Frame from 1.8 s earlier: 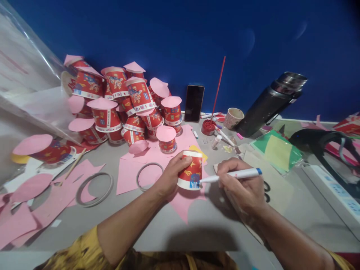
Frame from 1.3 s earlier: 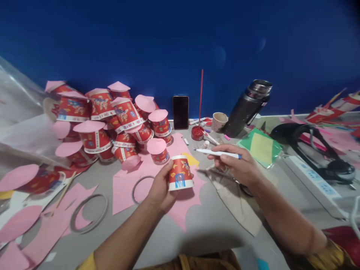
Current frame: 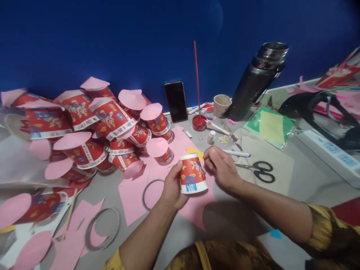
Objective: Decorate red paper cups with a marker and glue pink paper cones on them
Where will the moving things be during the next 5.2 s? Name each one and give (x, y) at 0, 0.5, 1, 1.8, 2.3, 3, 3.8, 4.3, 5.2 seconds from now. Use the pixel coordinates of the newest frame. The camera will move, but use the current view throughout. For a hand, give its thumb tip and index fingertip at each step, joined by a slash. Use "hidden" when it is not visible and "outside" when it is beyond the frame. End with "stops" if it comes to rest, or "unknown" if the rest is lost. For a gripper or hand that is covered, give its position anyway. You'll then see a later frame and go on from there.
red paper cup with blue markings: (192, 174) (196, 178) (189, 174) (186, 178) (185, 177) (186, 180) stops
white marker with blue end: (235, 153) (235, 153) (229, 152) (219, 152) (225, 165) (223, 170) (221, 171) (223, 169) (221, 173)
left hand: (183, 158)/(195, 159) (188, 163)/(199, 165) (180, 159)/(194, 159) (178, 164)/(189, 159) (179, 164)/(188, 161) (183, 168)/(191, 161) stops
right hand: (208, 148)/(204, 161) (200, 156)/(206, 169) (232, 152)/(233, 151) (224, 156)/(214, 150) (218, 168)/(211, 163) (209, 173)/(208, 172) (209, 172)/(207, 174) (210, 170)/(208, 171) (208, 168)/(205, 175)

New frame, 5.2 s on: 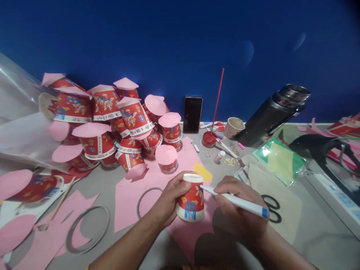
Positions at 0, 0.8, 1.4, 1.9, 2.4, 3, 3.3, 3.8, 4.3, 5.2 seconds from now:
right hand: (219, 190)/(215, 197) (219, 192)/(217, 198) (219, 190)/(216, 198) (218, 191)/(216, 198) (219, 192)/(217, 200) (220, 193)/(216, 201) (219, 196)/(216, 205) (219, 196)/(216, 204) (221, 193)/(218, 199) (220, 194)/(218, 201)

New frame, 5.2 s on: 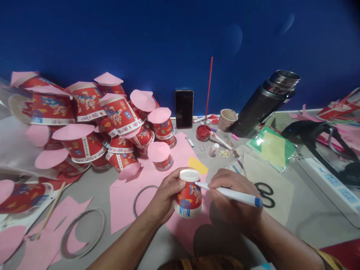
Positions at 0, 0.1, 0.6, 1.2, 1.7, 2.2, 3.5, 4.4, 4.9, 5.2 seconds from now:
white marker with blue end: (228, 193) (229, 193) (232, 193) (230, 192) (227, 197) (227, 200) (230, 205) (230, 204) (233, 198) (227, 205)
right hand: (213, 187)/(211, 194) (213, 187)/(211, 194) (215, 184)/(214, 192) (214, 186)/(212, 193) (212, 191)/(209, 199) (211, 194)/(209, 203) (213, 197)/(211, 206) (211, 193)/(210, 203) (215, 189)/(213, 197) (208, 198)/(207, 205)

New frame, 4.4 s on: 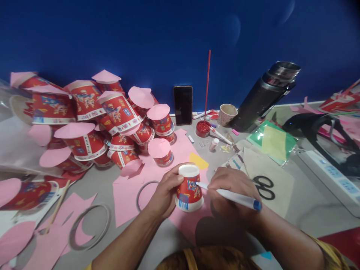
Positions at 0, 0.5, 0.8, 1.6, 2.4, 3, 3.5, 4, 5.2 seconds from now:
red paper cup with blue markings: (190, 188) (189, 189) (190, 188) (190, 188) (190, 188) (189, 188) (189, 188) (189, 188) (193, 178)
white marker with blue end: (229, 195) (232, 190) (226, 197) (231, 189) (229, 189) (226, 193) (231, 191) (227, 193) (230, 170)
left hand: (186, 177)/(195, 166) (187, 177)/(195, 166) (188, 178)/(196, 167) (187, 177)/(195, 168) (187, 178)/(194, 167) (187, 177)/(194, 166) (188, 178)/(195, 166) (188, 177)/(194, 165) (180, 176)/(184, 158)
right hand: (211, 186)/(209, 195) (215, 181)/(213, 189) (208, 190)/(206, 197) (210, 185)/(209, 187) (208, 186)/(207, 185) (206, 188)/(204, 191) (211, 188)/(208, 188) (206, 189)/(205, 192) (219, 169)/(216, 163)

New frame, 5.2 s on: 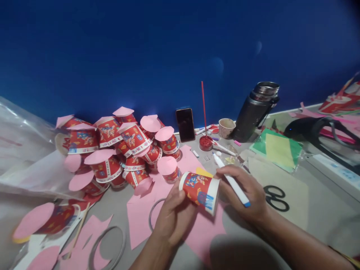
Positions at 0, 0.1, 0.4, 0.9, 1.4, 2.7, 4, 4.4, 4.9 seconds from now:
red paper cup with blue markings: (200, 191) (209, 191) (219, 210) (206, 208) (193, 197) (196, 201) (197, 201) (196, 200) (195, 198)
white marker with blue end: (232, 181) (234, 174) (229, 175) (237, 167) (243, 208) (237, 216) (237, 215) (237, 216) (236, 219)
left hand: (187, 189)/(190, 173) (197, 203)/(196, 180) (210, 239)/(198, 174) (205, 238)/(194, 176) (201, 215)/(188, 177) (199, 215)/(194, 181) (202, 213)/(195, 181) (203, 215)/(194, 180) (201, 216)/(191, 178)
right hand: (223, 181)/(218, 175) (226, 173)/(222, 167) (217, 180)/(215, 174) (226, 166)/(218, 164) (222, 209)/(221, 208) (219, 213)/(217, 218) (218, 213)/(217, 219) (219, 215)/(218, 220) (218, 221)/(216, 222)

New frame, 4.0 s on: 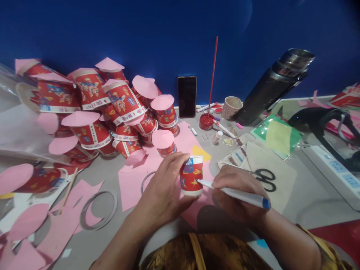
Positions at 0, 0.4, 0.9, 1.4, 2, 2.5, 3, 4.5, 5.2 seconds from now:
white marker with blue end: (235, 193) (235, 193) (233, 196) (232, 198) (234, 194) (246, 188) (238, 192) (246, 190) (247, 190)
left hand: (195, 187)/(193, 157) (196, 189)/(192, 156) (194, 189)/(188, 153) (196, 189)/(188, 154) (197, 190)/(193, 157) (198, 190)/(192, 156) stops
right hand: (214, 189)/(213, 195) (215, 191)/(214, 195) (213, 196)/(211, 198) (211, 197)/(211, 198) (214, 192)/(214, 194) (224, 184)/(221, 186) (217, 189)/(216, 191) (225, 185)/(222, 191) (225, 186)/(223, 192)

